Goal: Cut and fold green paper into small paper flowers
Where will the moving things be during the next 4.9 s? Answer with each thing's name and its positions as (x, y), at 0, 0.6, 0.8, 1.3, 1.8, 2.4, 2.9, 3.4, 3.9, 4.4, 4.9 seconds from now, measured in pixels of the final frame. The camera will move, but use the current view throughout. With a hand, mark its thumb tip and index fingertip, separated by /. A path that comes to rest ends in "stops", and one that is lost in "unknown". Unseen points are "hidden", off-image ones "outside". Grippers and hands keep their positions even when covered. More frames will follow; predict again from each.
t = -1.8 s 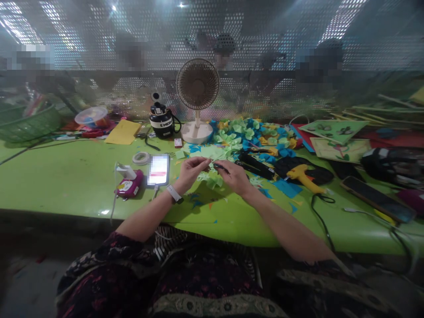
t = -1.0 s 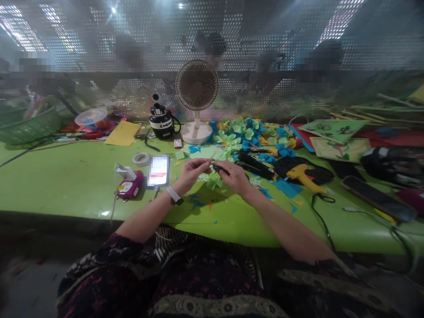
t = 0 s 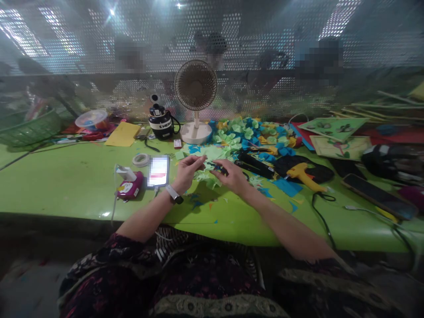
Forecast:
dark-handled scissors: (219, 168) (221, 167) (220, 168) (220, 168) (221, 165) (220, 167) (220, 165) (219, 168) (219, 167) (218, 168) (227, 162)
small green paper flower: (207, 163) (209, 163) (208, 163) (208, 162) (209, 159) (208, 160) (208, 159) (207, 161) (208, 160) (205, 158) (200, 155)
left hand: (205, 158)/(203, 163) (208, 160)/(206, 159) (207, 159)/(206, 159) (207, 160)/(204, 158) (206, 159)/(203, 148) (207, 160)/(203, 148) (207, 160)/(204, 152) (207, 160)/(202, 150) (208, 160)/(203, 151) (205, 157)/(197, 149) (198, 152)/(194, 148)
right hand: (212, 171)/(210, 163) (215, 168)/(211, 164) (213, 169)/(210, 166) (213, 170)/(210, 167) (216, 166)/(214, 165) (215, 167)/(212, 166) (216, 166)/(212, 164) (212, 170)/(210, 165) (213, 169)/(210, 165) (213, 169)/(211, 171) (223, 164)/(224, 167)

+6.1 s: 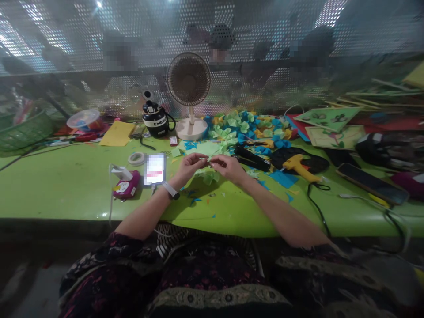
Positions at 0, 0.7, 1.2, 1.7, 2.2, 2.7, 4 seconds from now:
yellow hot glue gun: (298, 165) (298, 165) (298, 165) (298, 165) (298, 165) (300, 167) (235, 160)
small green paper flower: (209, 161) (215, 167) (210, 165) (211, 161) (206, 161) stops
left hand: (207, 160)/(206, 158) (205, 183)/(203, 181) (201, 172)/(202, 172) (209, 167)/(206, 161) (206, 161)/(201, 162) (206, 162)/(201, 162) (204, 158)/(199, 160)
right hand: (212, 164)/(209, 164) (220, 167)/(218, 169) (215, 163)/(216, 163) (213, 162)/(218, 164) (242, 135)/(242, 142) (290, 159)/(294, 156) (224, 159)/(226, 160)

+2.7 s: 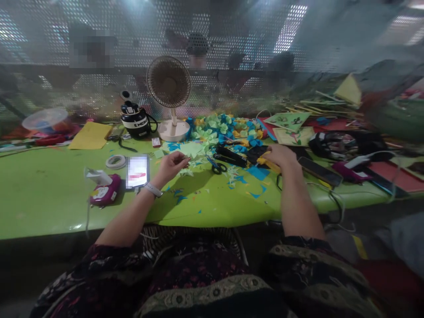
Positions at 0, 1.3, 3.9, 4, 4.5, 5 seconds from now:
yellow hot glue gun: (270, 162) (216, 156) (209, 158) (212, 159) (267, 155) (268, 157)
right hand: (263, 155)/(266, 152) (207, 157)/(209, 158) (200, 166)/(205, 163) (204, 165)/(210, 163) (262, 161)/(269, 155) (249, 157)/(251, 154)

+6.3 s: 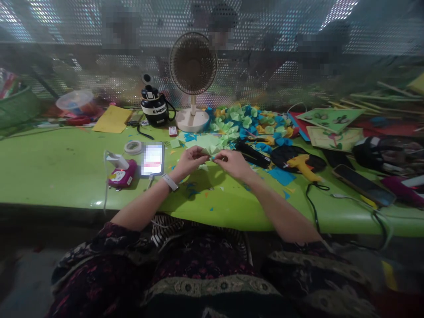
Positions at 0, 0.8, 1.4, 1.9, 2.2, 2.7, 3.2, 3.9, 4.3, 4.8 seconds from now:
right hand: (215, 161)/(214, 162) (211, 161)/(214, 160) (211, 157)/(216, 159) (215, 152)/(218, 156) (214, 152)/(217, 156) (214, 153)/(217, 156) (221, 153)/(224, 149) (219, 155)/(219, 145) (219, 154)/(218, 144) (223, 149)/(224, 142)

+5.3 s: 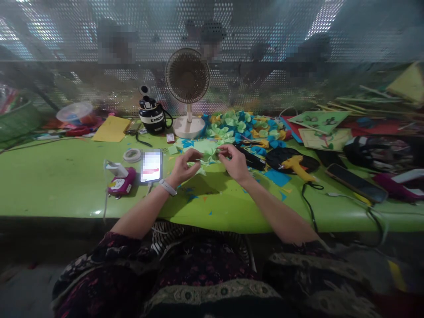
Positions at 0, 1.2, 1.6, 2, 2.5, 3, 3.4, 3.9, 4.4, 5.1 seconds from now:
light green paper square: hidden hidden hidden (204, 148) (202, 154) (205, 160) (205, 159) (201, 151) (201, 153) (209, 159)
left hand: (201, 162)/(202, 157) (207, 169)/(209, 168) (208, 171)/(211, 169) (209, 170)/(210, 169) (195, 147)/(204, 158) (201, 154)/(204, 159) (200, 152)/(202, 158) (186, 144)/(188, 149) (192, 147)/(193, 150) (211, 164)/(211, 161)
right hand: (219, 155)/(216, 150) (231, 118)/(233, 116) (210, 154)/(208, 150) (212, 144)/(211, 145) (206, 165)/(202, 165) (208, 166)/(207, 166) (213, 165)/(208, 164) (218, 155)/(210, 153) (210, 158)/(204, 147) (212, 162)/(216, 164)

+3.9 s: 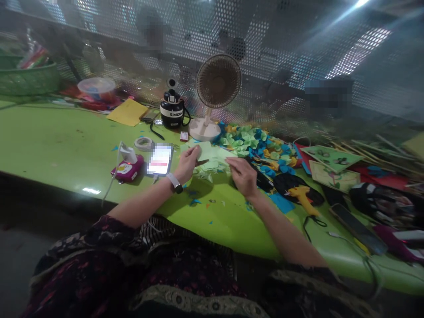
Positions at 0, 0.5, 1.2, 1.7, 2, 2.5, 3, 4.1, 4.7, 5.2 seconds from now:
light green paper square: (212, 156) (211, 157) (219, 167) (219, 168) (218, 167) (217, 168) (216, 169) (214, 171) stops
left hand: (202, 146)/(202, 151) (206, 150)/(206, 154) (223, 173)/(223, 169) (223, 172)/(224, 171) (223, 170)/(223, 171) (224, 173)/(222, 174) (224, 174)/(223, 176) (222, 175)/(219, 178) (222, 174)/(217, 178) (219, 175)/(213, 180)
right hand: (231, 165)/(224, 161) (221, 166)/(217, 153) (224, 171)/(226, 173) (227, 170)/(229, 172) (227, 169)/(228, 171) (226, 170)/(228, 175) (226, 172)/(228, 176) (223, 174)/(225, 178) (221, 174)/(223, 177) (220, 173)/(222, 177)

